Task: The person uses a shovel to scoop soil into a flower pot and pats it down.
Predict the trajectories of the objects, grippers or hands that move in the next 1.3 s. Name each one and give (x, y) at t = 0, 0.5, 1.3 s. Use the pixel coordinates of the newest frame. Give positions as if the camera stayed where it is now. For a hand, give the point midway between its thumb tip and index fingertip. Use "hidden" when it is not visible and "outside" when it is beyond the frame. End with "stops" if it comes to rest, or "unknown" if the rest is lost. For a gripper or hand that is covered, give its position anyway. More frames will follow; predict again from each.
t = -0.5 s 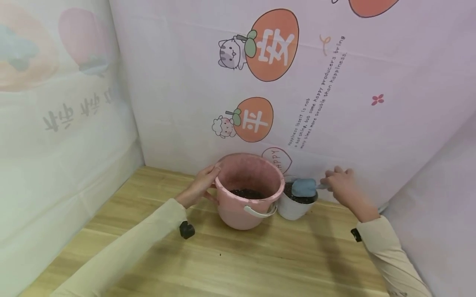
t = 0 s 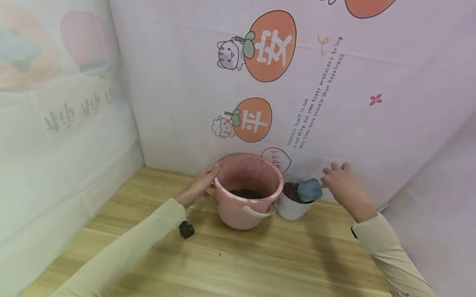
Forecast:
small blue plastic shovel: (312, 190) (306, 182) hidden

